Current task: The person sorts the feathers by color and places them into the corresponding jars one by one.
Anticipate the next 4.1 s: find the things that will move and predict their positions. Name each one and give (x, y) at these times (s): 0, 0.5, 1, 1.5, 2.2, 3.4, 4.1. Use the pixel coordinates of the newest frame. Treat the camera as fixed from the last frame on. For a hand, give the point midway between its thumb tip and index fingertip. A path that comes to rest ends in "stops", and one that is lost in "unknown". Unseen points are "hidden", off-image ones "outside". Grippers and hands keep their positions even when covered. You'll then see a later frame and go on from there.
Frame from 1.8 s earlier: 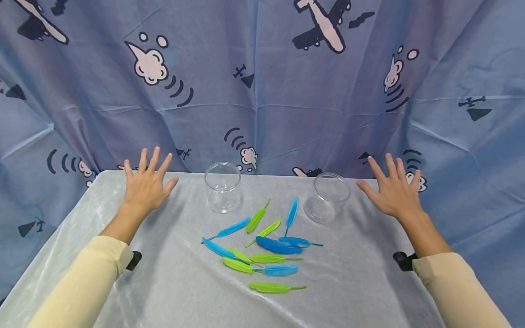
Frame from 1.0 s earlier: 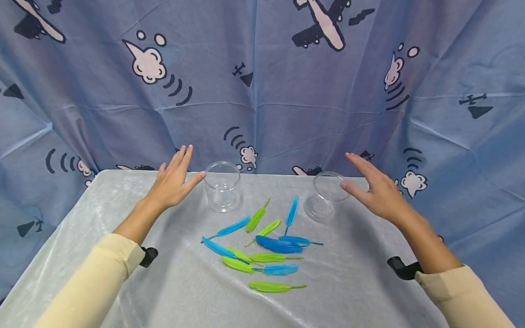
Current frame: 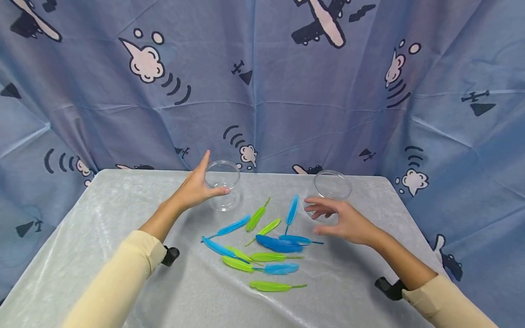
large blue feather: (278, 244) (278, 244) (278, 244) (278, 244) (276, 244) (269, 224) (263, 191)
right hand: (317, 216) (311, 229) (306, 239) (302, 240) (301, 237) (295, 206) (292, 170)

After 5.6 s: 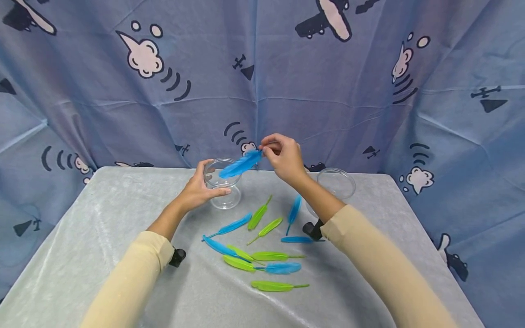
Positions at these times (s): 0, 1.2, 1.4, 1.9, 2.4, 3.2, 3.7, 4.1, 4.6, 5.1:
large blue feather: (241, 166) (227, 195) stops
slim blue feather: (300, 240) (300, 240) (300, 240) (300, 240) (300, 240) (300, 240) (300, 237) (299, 236) (297, 237) (289, 224)
right hand: (271, 146) (248, 165) (253, 169) (279, 191) (296, 209) (312, 234) (311, 236) (311, 236) (310, 236) (301, 226)

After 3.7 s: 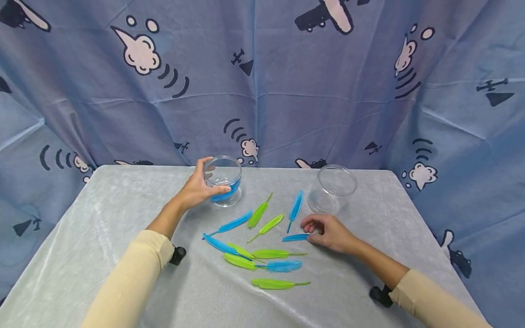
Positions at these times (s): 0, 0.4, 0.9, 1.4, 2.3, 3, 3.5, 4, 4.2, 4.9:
slim blue feather: (300, 237) (299, 236) (298, 236) (290, 223) (270, 191) (252, 165) (246, 153) (239, 154) (239, 161) (232, 184)
right hand: (312, 233) (312, 234) (312, 234) (302, 224) (280, 193) (261, 171) (254, 159) (247, 161) (244, 164) (242, 168)

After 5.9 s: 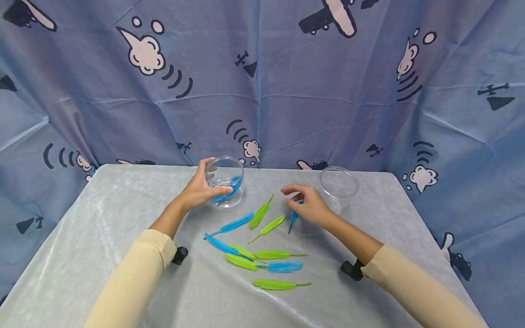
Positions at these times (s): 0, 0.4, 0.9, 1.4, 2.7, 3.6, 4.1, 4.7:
blue feather: (295, 214) (295, 214) (297, 211) (296, 211) (292, 209) (282, 194) (276, 181) (269, 162)
right hand: (290, 196) (302, 205) (306, 209) (305, 209) (301, 203) (292, 190) (287, 181) (282, 160)

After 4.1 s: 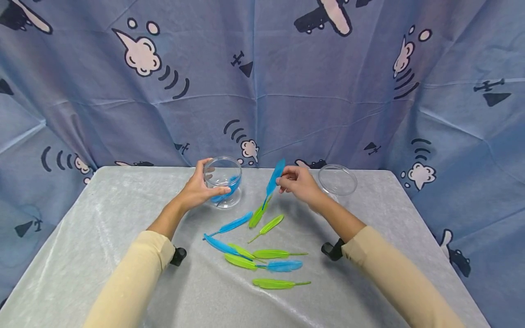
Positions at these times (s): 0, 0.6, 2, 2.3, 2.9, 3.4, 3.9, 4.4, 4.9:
blue feather: (274, 180) (266, 162) (236, 171) (234, 175) (231, 179) stops
right hand: (285, 180) (280, 160) (247, 166) (244, 170) (245, 170) (261, 202) (278, 232) (293, 250) (295, 258)

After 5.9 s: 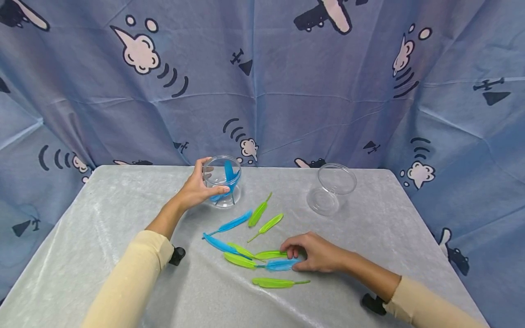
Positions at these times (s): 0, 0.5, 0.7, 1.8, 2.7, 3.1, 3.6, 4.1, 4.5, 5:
light blue feather: (281, 265) (278, 265) (278, 265) (272, 246) (262, 189) (255, 175) (241, 171) (232, 173) (228, 176) (229, 179)
right hand: (295, 260) (294, 258) (294, 257) (290, 239) (282, 185) (276, 172) (261, 166) (251, 165) (245, 166) (239, 167)

